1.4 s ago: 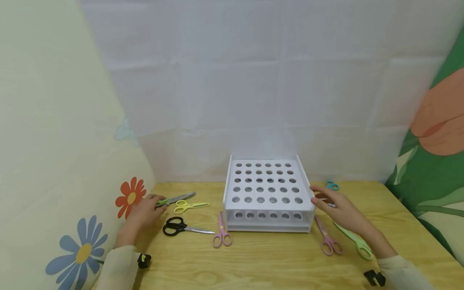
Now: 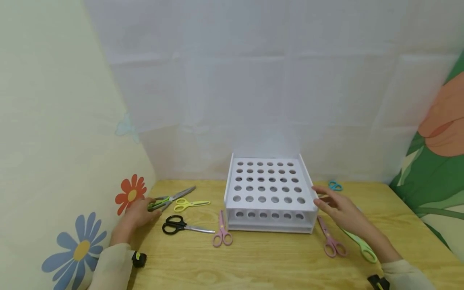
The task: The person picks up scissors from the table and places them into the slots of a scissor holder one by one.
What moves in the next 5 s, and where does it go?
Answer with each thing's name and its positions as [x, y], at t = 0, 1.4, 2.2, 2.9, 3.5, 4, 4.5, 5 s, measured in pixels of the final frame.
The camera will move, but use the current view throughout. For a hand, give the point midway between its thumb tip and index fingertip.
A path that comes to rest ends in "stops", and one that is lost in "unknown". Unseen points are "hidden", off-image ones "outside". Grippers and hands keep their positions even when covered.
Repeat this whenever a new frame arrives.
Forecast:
green and grey scissors: [170, 200] [171, 193] [170, 185] [167, 185] [166, 185] [168, 182] [170, 176] [178, 172]
left hand: [150, 208] [156, 195] [155, 184] [155, 177] [155, 172] [157, 170] [161, 166] [167, 164]

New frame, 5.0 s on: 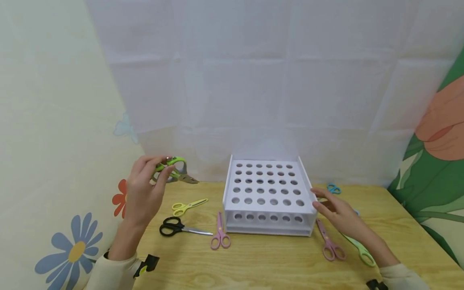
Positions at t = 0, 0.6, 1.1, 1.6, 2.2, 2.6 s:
green and grey scissors: [175, 173] [195, 178] [212, 187] [221, 192] [232, 183] [234, 180]
left hand: [164, 165] [182, 174] [200, 182] [213, 184] [228, 170] [229, 162]

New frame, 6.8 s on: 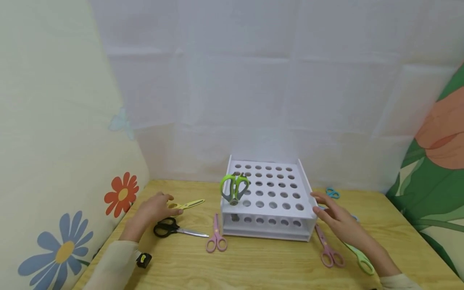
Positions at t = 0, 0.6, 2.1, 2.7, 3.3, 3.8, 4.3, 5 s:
small yellow scissors: [184, 207] [184, 207] [183, 204] [187, 198] [189, 199] [187, 198] [194, 192] [196, 178]
left hand: [170, 206] [167, 210] [169, 199] [177, 189] [180, 188] [179, 186] [186, 182] [179, 169]

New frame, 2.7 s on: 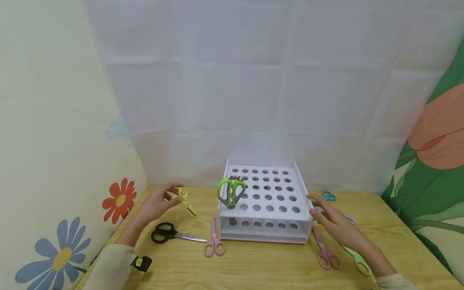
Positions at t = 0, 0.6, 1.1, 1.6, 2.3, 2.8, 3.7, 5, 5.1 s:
small yellow scissors: [184, 201] [186, 202] [184, 200] [190, 195] [189, 179] [196, 177] [211, 179] [224, 178] hidden
left hand: [175, 193] [178, 192] [177, 190] [183, 186] [177, 173] [176, 172] [194, 171] [215, 177] [217, 179]

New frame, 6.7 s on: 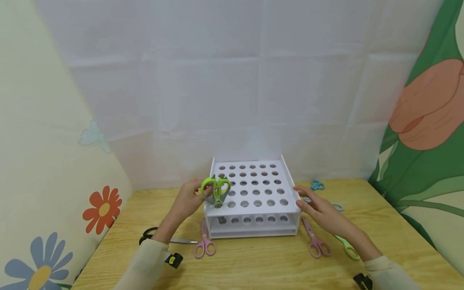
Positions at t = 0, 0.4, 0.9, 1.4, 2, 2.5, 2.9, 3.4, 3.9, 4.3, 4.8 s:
black-handled scissors: [173, 240] [173, 240] [173, 240] [173, 240] [173, 240] [173, 240] [173, 240] [173, 240] [156, 247] [151, 247] [137, 235]
left hand: [205, 188] [205, 186] [201, 180] [198, 178] [184, 186] [169, 205] [161, 214] [146, 236] [148, 239] [145, 237] [134, 224]

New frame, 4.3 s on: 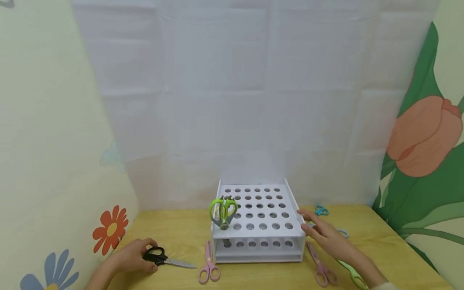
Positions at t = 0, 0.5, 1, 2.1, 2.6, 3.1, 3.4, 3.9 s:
black-handled scissors: [165, 259] [152, 248] [150, 240] [162, 231] [171, 224] [172, 209] [181, 197] [201, 180]
left hand: [150, 256] [140, 243] [140, 229] [155, 218] [162, 211] [164, 195] [174, 184] [194, 166]

